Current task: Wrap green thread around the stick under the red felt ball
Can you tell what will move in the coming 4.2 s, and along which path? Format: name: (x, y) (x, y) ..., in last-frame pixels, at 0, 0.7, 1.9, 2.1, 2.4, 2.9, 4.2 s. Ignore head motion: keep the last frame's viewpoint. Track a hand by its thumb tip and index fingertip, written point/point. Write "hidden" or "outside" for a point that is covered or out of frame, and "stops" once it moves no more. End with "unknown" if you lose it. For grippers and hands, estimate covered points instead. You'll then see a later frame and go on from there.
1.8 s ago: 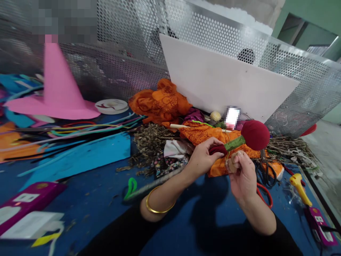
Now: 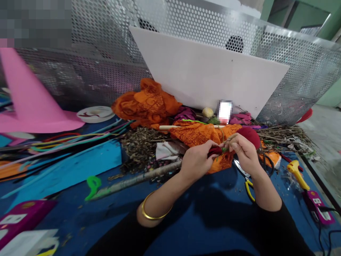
stick with red felt ball: (217, 150) (221, 149) (220, 158) (218, 149) (215, 143) (214, 139) (216, 143)
green thread: (226, 146) (227, 143) (240, 140) (229, 143) (223, 141) (222, 139) (222, 145)
left hand: (215, 154)/(216, 148) (219, 153)/(221, 149) (214, 164)/(217, 158) (213, 157)/(214, 149) (211, 153)/(211, 145) (210, 149)/(210, 143) (213, 151)/(213, 147)
right hand: (233, 142)/(230, 154) (229, 140)/(229, 152) (259, 125)/(257, 133) (244, 134)/(246, 134) (222, 148)/(215, 140) (222, 145)/(219, 151) (218, 151)/(214, 151)

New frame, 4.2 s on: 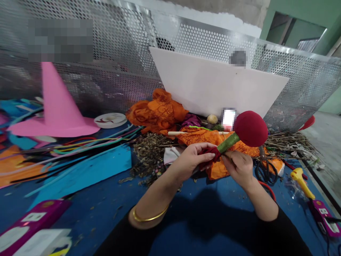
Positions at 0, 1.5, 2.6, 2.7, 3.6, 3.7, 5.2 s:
stick with red felt ball: (222, 148) (227, 150) (223, 168) (223, 176) (218, 204) (218, 197) (215, 175)
green thread: (226, 150) (234, 148) (231, 164) (232, 170) (226, 199) (226, 197) (219, 179)
left hand: (219, 156)/(218, 152) (219, 157)/(221, 150) (224, 187)/(226, 181) (227, 201)/(228, 192) (219, 216)/(217, 217) (218, 207)/(219, 204) (211, 183)/(214, 176)
right hand: (223, 156)/(219, 156) (236, 147)/(239, 156) (232, 165)/(237, 173) (234, 173)/(239, 183) (227, 203)/(228, 204) (233, 197)/(233, 204) (224, 183)/(221, 195)

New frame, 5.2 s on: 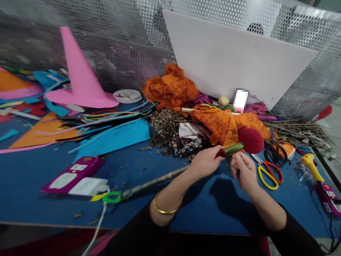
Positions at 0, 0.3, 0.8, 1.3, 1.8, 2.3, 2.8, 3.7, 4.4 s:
stick with red felt ball: (226, 151) (227, 152) (225, 158) (227, 161) (229, 164) (234, 164) (236, 165) (237, 166) (227, 154)
green thread: (231, 153) (231, 159) (236, 157) (238, 154) (239, 156) (243, 151) (244, 150) (241, 149) (249, 148)
left hand: (222, 158)/(225, 152) (223, 158)/(225, 153) (228, 164)/(227, 163) unknown
right hand: (236, 156)/(233, 167) (222, 174)/(221, 183) (246, 155)/(240, 163) (236, 159)/(233, 164) (239, 155)/(234, 161) (247, 147)/(243, 153) (248, 147)/(243, 153) (240, 148)/(237, 153) (264, 144)/(264, 149)

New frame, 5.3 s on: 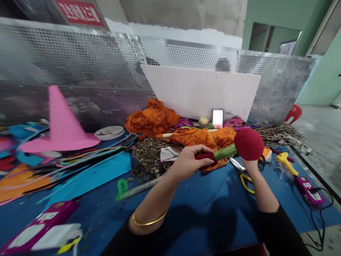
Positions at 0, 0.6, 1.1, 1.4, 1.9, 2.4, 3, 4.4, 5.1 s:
stick with red felt ball: (217, 155) (217, 149) (221, 153) (223, 153) (221, 153) (220, 153) (218, 161) (224, 161) (213, 148)
green thread: (227, 152) (223, 156) (226, 156) (227, 158) (223, 160) (223, 157) (224, 163) (228, 157) (230, 150)
left hand: (213, 162)/(212, 157) (217, 155)/(215, 151) (218, 162)/(222, 154) (219, 161)/(223, 153) (217, 160)/(219, 156) (217, 161)/(220, 159) (221, 166)/(221, 163) (222, 166)/(227, 161) (207, 153)/(211, 147)
right hand: (237, 146)/(237, 146) (230, 159)/(225, 165) (230, 153)/(232, 163) (231, 153)/(232, 162) (225, 157)/(225, 167) (228, 156)/(225, 164) (229, 157)/(225, 164) (230, 151)/(231, 160) (238, 153)/(241, 158)

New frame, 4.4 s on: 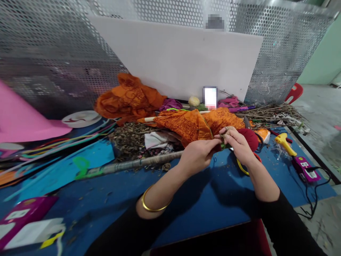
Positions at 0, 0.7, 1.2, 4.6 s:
stick with red felt ball: (219, 145) (206, 131) (208, 142) (161, 110)
green thread: (223, 142) (225, 133) (222, 139) (297, 25)
left hand: (216, 150)/(222, 145) (199, 137)/(203, 130) (200, 148)/(205, 142) (153, 123)/(160, 108)
right hand: (225, 135)/(227, 144) (234, 136)/(238, 142) (247, 123)/(248, 128) outside

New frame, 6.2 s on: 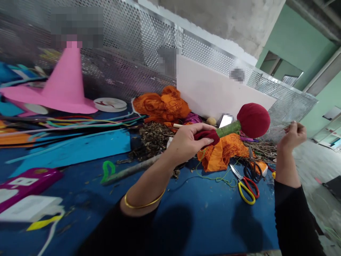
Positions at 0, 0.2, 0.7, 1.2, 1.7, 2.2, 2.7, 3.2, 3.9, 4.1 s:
stick with red felt ball: (220, 132) (222, 135) (227, 142) (225, 142) (229, 146) (228, 148) (225, 152) (224, 156) (228, 157) (229, 158)
green thread: (220, 178) (218, 179) (220, 178) (231, 174) (228, 178) (227, 171) (237, 174) stops
left hand: (213, 140)/(217, 132) (215, 142)/(219, 134) (221, 149)/(223, 142) (222, 150)/(222, 141) (225, 155)/(225, 145) (224, 155)/(224, 147) (223, 157)/(226, 153) (225, 161)/(228, 157) (225, 163)/(228, 156) (225, 163)/(232, 156)
right hand: (295, 123)/(291, 124) (300, 141)/(296, 143) (215, 159)/(215, 143) (243, 156)/(234, 160) (238, 152)/(233, 166) (225, 162)/(225, 174) (241, 152)/(237, 160) (239, 152)/(235, 160) (240, 147)/(234, 154) (240, 147)/(235, 153)

